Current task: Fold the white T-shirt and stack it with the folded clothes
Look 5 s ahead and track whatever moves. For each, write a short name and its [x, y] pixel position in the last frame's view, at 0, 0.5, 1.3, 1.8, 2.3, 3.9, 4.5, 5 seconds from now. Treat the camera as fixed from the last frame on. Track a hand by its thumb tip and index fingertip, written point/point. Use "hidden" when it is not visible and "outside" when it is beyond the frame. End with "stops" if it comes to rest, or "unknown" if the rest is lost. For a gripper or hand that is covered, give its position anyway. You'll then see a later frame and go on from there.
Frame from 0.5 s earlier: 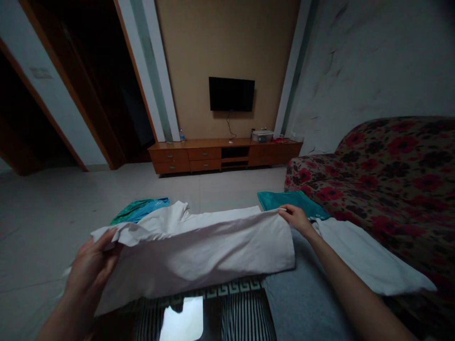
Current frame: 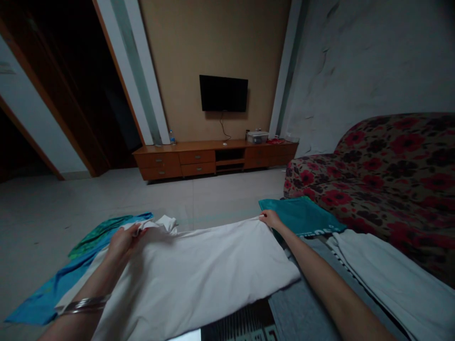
white T-shirt: [203, 272] [202, 272] [206, 272] [206, 271] [200, 270] [194, 277] [192, 274] [185, 277]
right hand: [260, 218]/[260, 217] [261, 221]/[258, 220] [260, 221]/[258, 221] [261, 220]/[258, 220] [263, 225]/[260, 226] [262, 229]/[261, 232] [264, 224]/[262, 226] [270, 219]/[270, 223]

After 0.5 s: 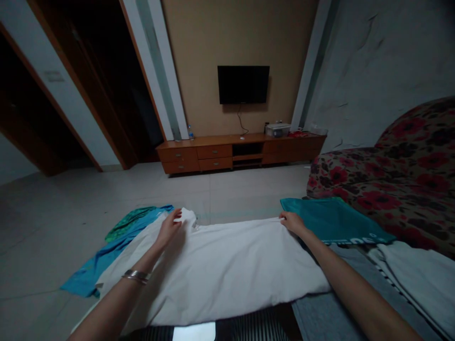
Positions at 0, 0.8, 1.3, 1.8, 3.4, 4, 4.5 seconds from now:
white T-shirt: [220, 268] [224, 268] [224, 267] [219, 266] [213, 272] [211, 270] [205, 273]
left hand: [182, 222]/[183, 212] [194, 229]/[193, 231] unknown
right hand: [284, 221]/[280, 219] [283, 221]/[281, 220] [284, 220]/[280, 219] [287, 226]/[283, 226] [287, 231]/[284, 233] [288, 225]/[286, 227] [299, 221]/[298, 226]

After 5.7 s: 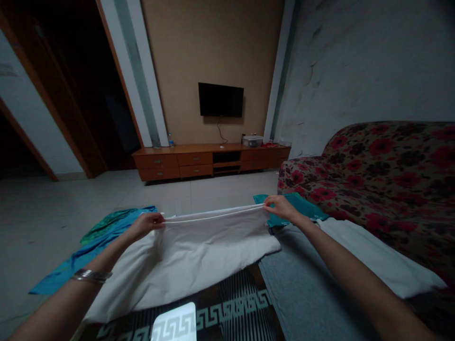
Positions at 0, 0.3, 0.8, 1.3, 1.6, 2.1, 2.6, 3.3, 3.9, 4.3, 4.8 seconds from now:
white T-shirt: [186, 256] [185, 258] [184, 261] [173, 219] [173, 208] [185, 227] [238, 289] [232, 271] [241, 277] [237, 291] [230, 290]
left hand: [165, 225]/[162, 226] [160, 222]/[156, 223] [158, 222]/[156, 221] [131, 193]/[128, 196] [126, 187]/[122, 188] [93, 205]/[89, 197] unknown
right hand: [266, 207]/[264, 209] [266, 200]/[265, 201] [267, 198]/[262, 197] [268, 168]/[265, 169] [272, 156]/[268, 155] [337, 156]/[326, 153] [359, 200]/[353, 199] [292, 223]/[294, 224] [294, 230]/[291, 224] [274, 239]/[272, 233] [154, 301]/[145, 293]

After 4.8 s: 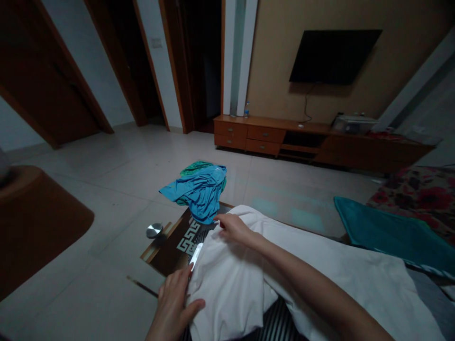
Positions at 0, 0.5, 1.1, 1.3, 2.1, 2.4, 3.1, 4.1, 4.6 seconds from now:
white T-shirt: [288, 270] [284, 273] [279, 270] [277, 272] [268, 265] [266, 264] [264, 264] [262, 263] [261, 259]
left hand: [197, 295]/[193, 268] [200, 295]/[199, 287] [200, 295]/[199, 289] [200, 296]/[199, 289] [187, 265]/[188, 263] [173, 246]/[172, 238] [185, 249]/[188, 230] [190, 249]/[189, 253] [186, 267]/[194, 260]
right hand: [221, 234]/[216, 224] [242, 242]/[235, 244] [223, 227]/[222, 226] [217, 217]/[217, 217] [241, 176]/[245, 176] [239, 179]/[240, 181] [210, 218]/[207, 219] [209, 221]/[205, 219] [214, 213]/[208, 215]

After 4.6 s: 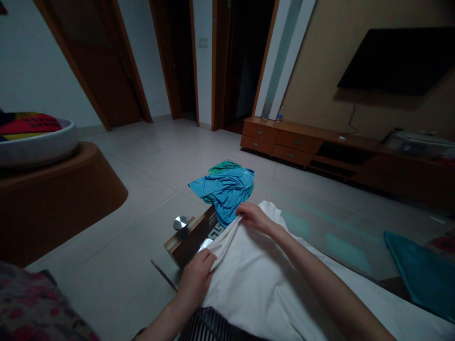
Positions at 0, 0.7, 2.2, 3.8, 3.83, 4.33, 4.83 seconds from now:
white T-shirt: [295, 286] [299, 294] [298, 299] [298, 302] [298, 301] [293, 287] [304, 297]
right hand: [243, 219]/[237, 219] [239, 220]/[234, 221] [234, 221]/[233, 222] [260, 200]/[258, 199] [264, 200]/[263, 199] [270, 207]/[268, 206] [272, 213]/[265, 211]

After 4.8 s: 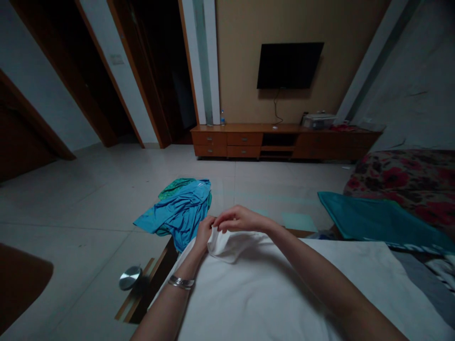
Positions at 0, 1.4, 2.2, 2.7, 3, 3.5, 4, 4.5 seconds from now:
left hand: [218, 227]/[219, 228] [215, 225]/[219, 221] [213, 223]/[213, 213] stops
right hand: [222, 226]/[216, 227] [251, 224]/[245, 225] [253, 217]/[250, 216] [257, 227]/[254, 221] [229, 211]/[236, 216] [228, 245]/[222, 233] [231, 213]/[237, 217] [227, 210]/[225, 208]

